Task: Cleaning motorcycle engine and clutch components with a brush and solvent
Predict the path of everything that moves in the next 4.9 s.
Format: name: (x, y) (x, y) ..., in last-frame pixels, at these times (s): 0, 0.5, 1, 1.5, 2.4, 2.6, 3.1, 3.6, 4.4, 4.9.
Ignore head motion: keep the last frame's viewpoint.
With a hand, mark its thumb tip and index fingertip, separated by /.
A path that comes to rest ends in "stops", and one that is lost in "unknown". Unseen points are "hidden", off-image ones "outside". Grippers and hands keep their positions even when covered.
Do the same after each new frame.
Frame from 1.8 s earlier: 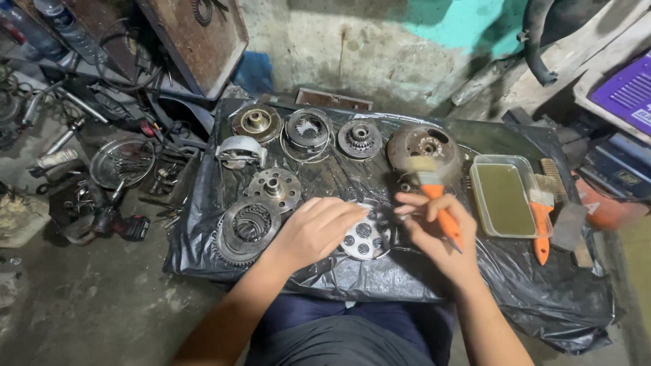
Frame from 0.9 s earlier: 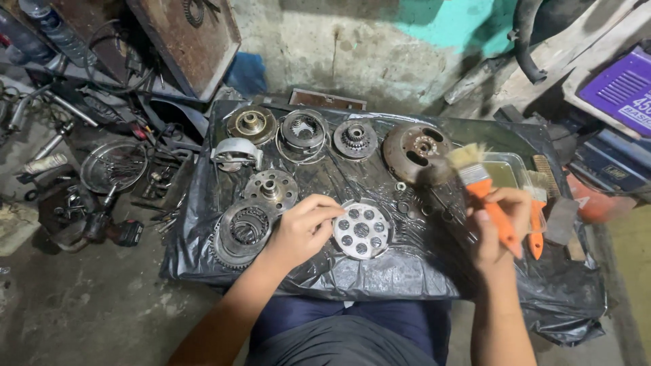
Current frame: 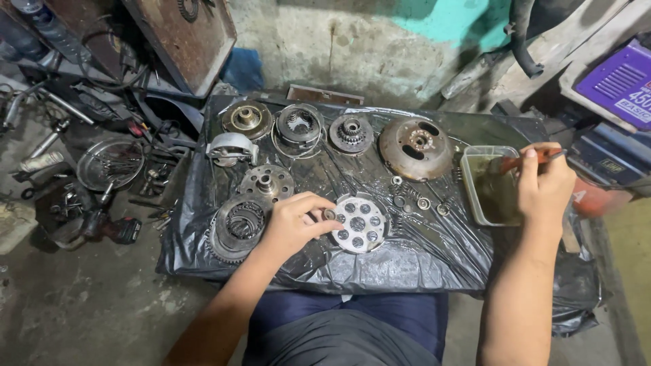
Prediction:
orange-handled paintbrush: (520, 162) (532, 162) (482, 150) (403, 164) (397, 162) (394, 164) (401, 166) (413, 162) (393, 166) (399, 162)
small round metal bearing: (329, 215) (329, 204) (334, 199) (345, 170) (338, 165) (336, 167) (336, 167) (336, 168) (340, 164) (343, 162)
left hand: (342, 230)/(336, 210) (327, 211)/(335, 195) (335, 202)/(338, 187) (344, 176)/(346, 161) (340, 172)/(345, 165) (337, 171)/(342, 163) (340, 175)/(339, 168) (339, 179)/(344, 160) (341, 174)/(339, 154) (348, 174)/(344, 150)
right hand: (533, 151)/(526, 152) (557, 156)/(552, 156) (519, 145)/(503, 139) (432, 154)/(417, 153) (426, 157)/(413, 153) (423, 159)/(407, 155) (422, 160)/(407, 160) (433, 157)/(418, 157) (414, 161)/(401, 158) (420, 157)/(407, 155)

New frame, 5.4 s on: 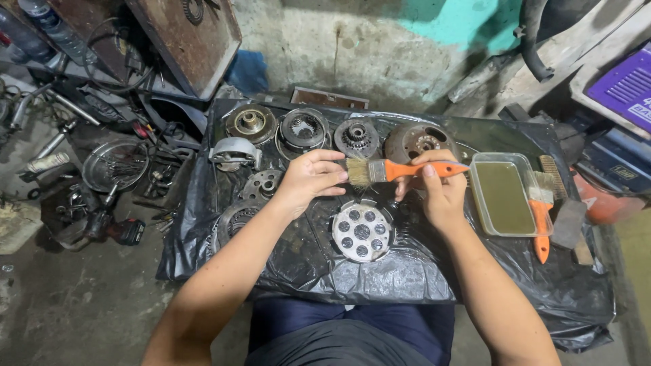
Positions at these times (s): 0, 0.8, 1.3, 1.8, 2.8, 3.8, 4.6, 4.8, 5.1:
orange-handled paintbrush: (403, 170) (405, 168) (404, 168) (390, 172) (393, 168) (400, 166) stops
left hand: (347, 176)/(343, 156) (344, 171)/(346, 162) (344, 167)/(345, 156) (337, 165)/(339, 155) (342, 166)/(346, 154) stops
right hand: (427, 167)/(412, 164) (430, 166)/(416, 162) (427, 165)/(412, 162) (411, 172)/(399, 166) (412, 172)/(403, 165) (428, 169)/(414, 162) stops

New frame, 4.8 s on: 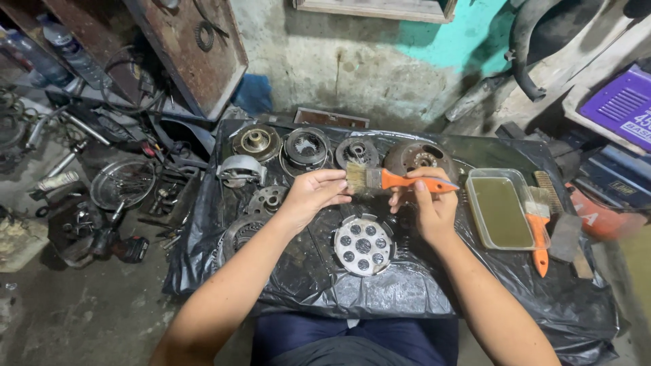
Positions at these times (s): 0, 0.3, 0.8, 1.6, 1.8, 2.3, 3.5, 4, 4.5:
right hand: (420, 183)/(410, 177) (424, 184)/(411, 178) (421, 186)/(407, 181) (420, 183)/(409, 177) (424, 180)/(413, 175) (427, 181)/(415, 175) (409, 195)/(399, 189) (404, 190)/(396, 183) (419, 187)/(408, 181)

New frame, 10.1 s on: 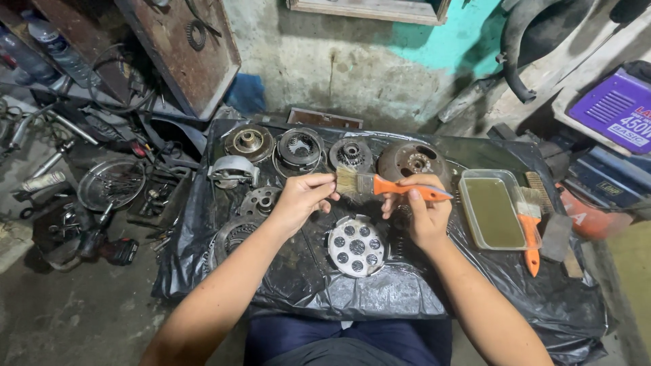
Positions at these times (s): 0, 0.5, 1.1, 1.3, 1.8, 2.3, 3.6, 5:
right hand: (404, 192)/(396, 186) (413, 189)/(401, 182) (416, 191)/(404, 182) (417, 193)/(404, 186) (414, 192)/(401, 184) (412, 188)/(401, 181) (400, 196)/(395, 188) (396, 203)/(391, 194)

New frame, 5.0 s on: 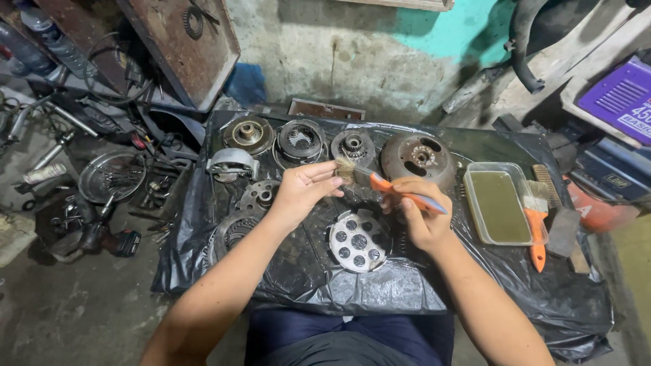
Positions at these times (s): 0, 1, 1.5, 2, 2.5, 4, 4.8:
orange-handled paintbrush: (386, 186) (401, 180) (400, 185) (391, 188) (443, 173) (393, 186) (397, 182)
right hand: (399, 198)/(394, 189) (423, 190)/(413, 182) (417, 196)/(410, 187) (403, 195)/(402, 188) (462, 175)/(455, 171) (414, 189)/(408, 185) (416, 190)/(414, 184)

